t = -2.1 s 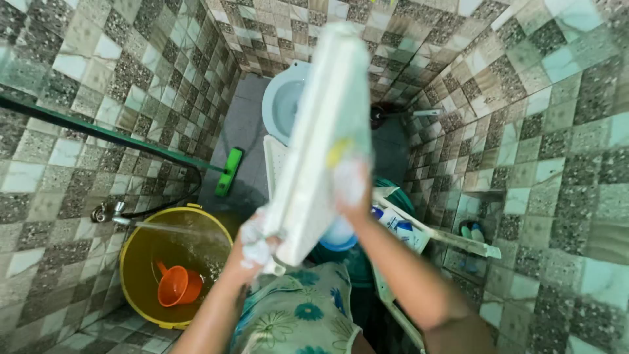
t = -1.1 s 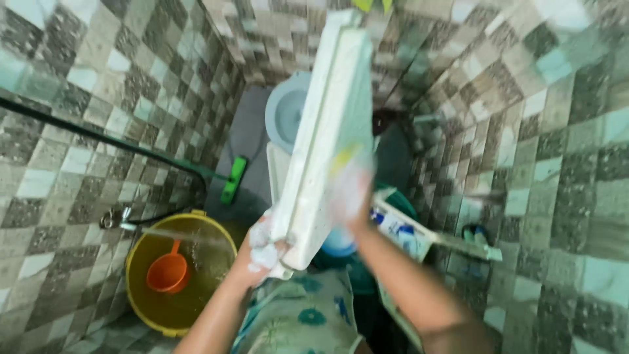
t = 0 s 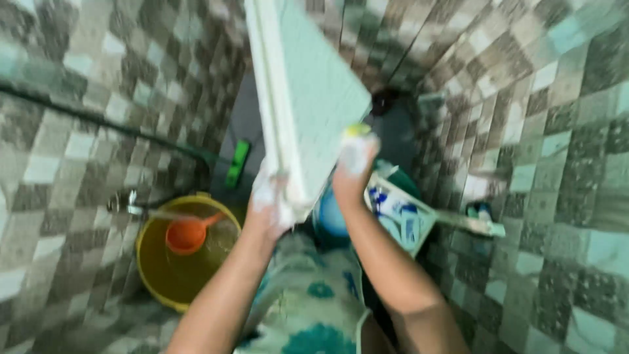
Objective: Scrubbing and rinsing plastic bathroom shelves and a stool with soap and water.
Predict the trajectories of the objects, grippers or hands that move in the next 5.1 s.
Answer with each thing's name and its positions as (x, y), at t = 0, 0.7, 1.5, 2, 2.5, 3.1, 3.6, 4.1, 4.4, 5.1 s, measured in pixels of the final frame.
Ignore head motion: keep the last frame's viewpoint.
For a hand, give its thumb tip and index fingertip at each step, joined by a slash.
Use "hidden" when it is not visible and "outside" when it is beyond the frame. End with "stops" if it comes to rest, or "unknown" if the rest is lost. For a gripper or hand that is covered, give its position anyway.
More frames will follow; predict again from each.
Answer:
white triangular perforated shelf tray: (310, 103) (290, 114) (283, 133) (250, 87) (268, 92) (287, 76) (289, 88) (332, 118) (347, 153) (308, 112)
yellow-green soapy sponge: (358, 138) (323, 176) (359, 156) (350, 173) (304, 176) (225, 162) (265, 182) (298, 170) (360, 61) hidden
left hand: (288, 183)/(285, 158) (291, 169)/(295, 155) (305, 148)/(317, 145) (296, 166)/(289, 152) (286, 167)/(288, 152) (250, 195)/(269, 163) (264, 211)/(282, 171) (287, 209)/(302, 185) (290, 205)/(308, 197) (257, 156)/(293, 149)
right hand: (337, 171)/(348, 157) (320, 195)/(321, 184) (353, 163)/(355, 153) (351, 177)/(358, 157) (301, 198)/(294, 183) (227, 184)/(221, 160) (269, 208)/(268, 183) (316, 206)/(305, 180) (344, 101)/(345, 84) (355, 150)/(333, 131)

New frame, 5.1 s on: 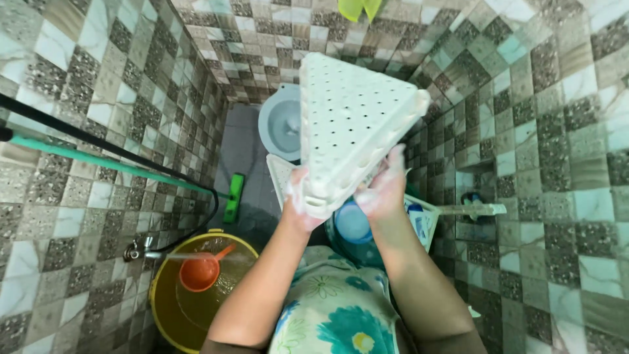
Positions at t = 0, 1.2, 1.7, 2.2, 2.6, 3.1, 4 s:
white triangular perforated shelf tray: (349, 123) (324, 169) (313, 186) (326, 182) (301, 178) (294, 160) (373, 156)
yellow-green soapy sponge: hidden (361, 187) (345, 172) (321, 192) (330, 174) (302, 147) (323, 148)
left hand: (310, 165)/(338, 156) (284, 188)/(276, 187) (306, 192)/(295, 189) (309, 195)/(296, 190) (278, 180)/(267, 185) (237, 162)/(249, 148) (280, 187)/(291, 184)
right hand: (393, 149)/(369, 137) (351, 197)/(345, 184) (339, 183)/(337, 179) (331, 198)/(328, 189) (323, 188)/(325, 164) (295, 173)/(303, 151) (330, 153)/(336, 144)

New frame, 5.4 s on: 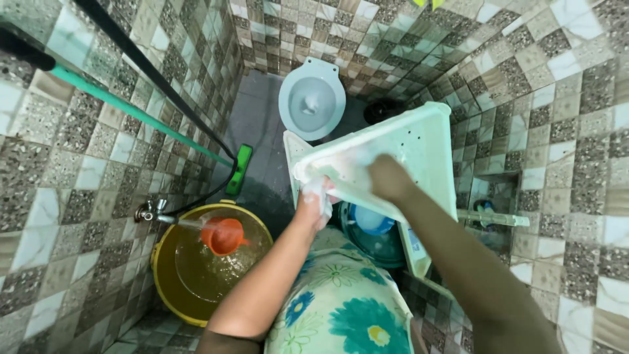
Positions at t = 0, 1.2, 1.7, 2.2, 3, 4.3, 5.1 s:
white triangular perforated shelf tray: (398, 157) (375, 161) (366, 169) (372, 168) (355, 170) (316, 173) (353, 171)
yellow-green soapy sponge: (354, 165) (388, 138) (378, 141) (357, 158) (321, 186) (373, 216) (343, 138)
left hand: (327, 179)/(328, 180) (343, 200)/(336, 185) (338, 210)/(330, 196) (339, 217)/(335, 189) (336, 194)/(314, 176) (293, 199)/(283, 191) (327, 194)/(307, 179)
right hand: (363, 183)/(362, 175) (370, 142)/(379, 126) (373, 142)/(378, 133) (409, 123)/(409, 115) (351, 193)/(348, 181) (371, 218)/(369, 217) (338, 160)/(340, 154)

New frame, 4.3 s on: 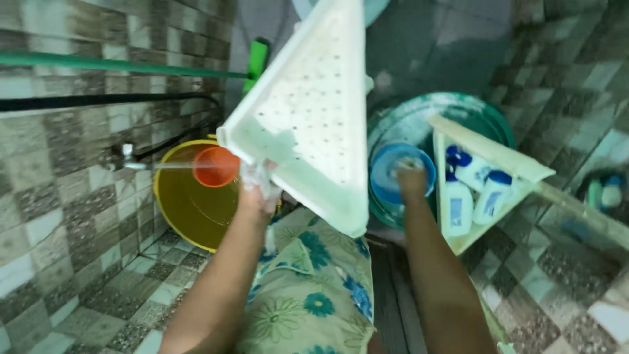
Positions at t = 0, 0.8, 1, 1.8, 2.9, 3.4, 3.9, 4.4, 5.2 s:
white triangular perforated shelf tray: (310, 118) (347, 139) (359, 134) (364, 136) (341, 115) (334, 135) (325, 148) (333, 126) (323, 153)
yellow-green soapy sponge: (405, 167) (338, 75) (285, 151) (302, 157) (352, 65) (397, 23) (412, 23) (268, 153) (349, 150)
left hand: (269, 161)/(259, 144) (298, 176)/(273, 146) (300, 183)/(275, 152) (317, 188)/(283, 153) (317, 167)/(298, 147) (292, 199)/(289, 179) (308, 233)/(300, 215) (327, 188)/(286, 140) (224, 177)/(238, 145)
right hand: (400, 170)/(399, 167) (326, 116)/(333, 103) (312, 148)/(313, 131) (298, 162)/(296, 138) (348, 84)/(349, 75) (397, 19)/(380, 17) (403, 18)/(372, 22) (284, 168)/(271, 152) (339, 183)/(362, 118)

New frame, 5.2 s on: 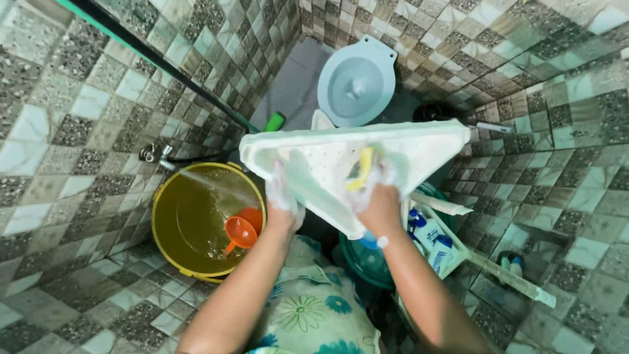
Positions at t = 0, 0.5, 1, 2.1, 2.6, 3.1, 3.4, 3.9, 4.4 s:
white triangular perforated shelf tray: (344, 167) (351, 176) (383, 195) (389, 201) (372, 175) (384, 204) (344, 188) (326, 184) (309, 174)
yellow-green soapy sponge: (361, 169) (380, 165) (317, 171) (315, 170) (360, 160) (317, 175) (391, 169) (388, 172) (342, 156)
left hand: (280, 164)/(288, 151) (293, 168)/(300, 156) (316, 190)/(311, 177) (316, 188)/(314, 171) (313, 188)/(301, 173) (314, 187)/(310, 170) (299, 191)/(286, 173) (284, 185)/(270, 167) (277, 172)/(270, 155)
right hand: (349, 190)/(372, 151) (370, 173)/(373, 172) (319, 195)/(316, 171) (320, 192)/(310, 171) (346, 188)/(349, 167) (318, 196)/(309, 174) (378, 173)/(383, 171) (374, 172)/(377, 161) (336, 177)/(337, 157)

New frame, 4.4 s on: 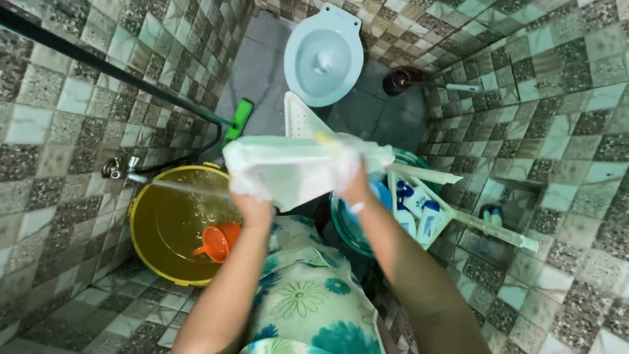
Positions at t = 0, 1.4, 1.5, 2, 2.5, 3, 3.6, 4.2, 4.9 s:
white triangular perforated shelf tray: (300, 169) (299, 145) (300, 144) (304, 146) (303, 139) (310, 139) stops
yellow-green soapy sponge: (329, 145) (365, 204) (365, 204) (365, 204) (365, 204) (365, 204) (365, 204) (365, 204) hidden
white bottle with blue flip cap: (429, 220) (429, 220) (429, 220) (429, 220) (429, 220) (429, 220) (444, 230) (423, 215) (417, 219)
large white bottle with blue pump: (415, 200) (415, 200) (415, 200) (415, 200) (415, 200) (415, 200) (431, 211) (443, 214) (434, 202)
white pump bottle with pale blue label: (405, 224) (405, 224) (405, 224) (405, 224) (405, 224) (405, 224) (405, 224) (405, 224) (391, 227)
left hand: (266, 173)/(255, 156) (272, 179)/(275, 174) (280, 180)/(281, 176) (293, 186)/(297, 182) (306, 180)/(309, 181) (369, 198)/(370, 184) (404, 202)/(409, 193) (418, 229)/(416, 208) (396, 226)/(404, 210)
right hand: (327, 168)/(326, 147) (375, 228)/(379, 231) (373, 226)/(374, 229) (375, 233)/(373, 238) (373, 230)/(372, 232) (388, 236)/(388, 237) (417, 235)/(428, 236) (400, 242)/(409, 234) (390, 240)/(399, 238)

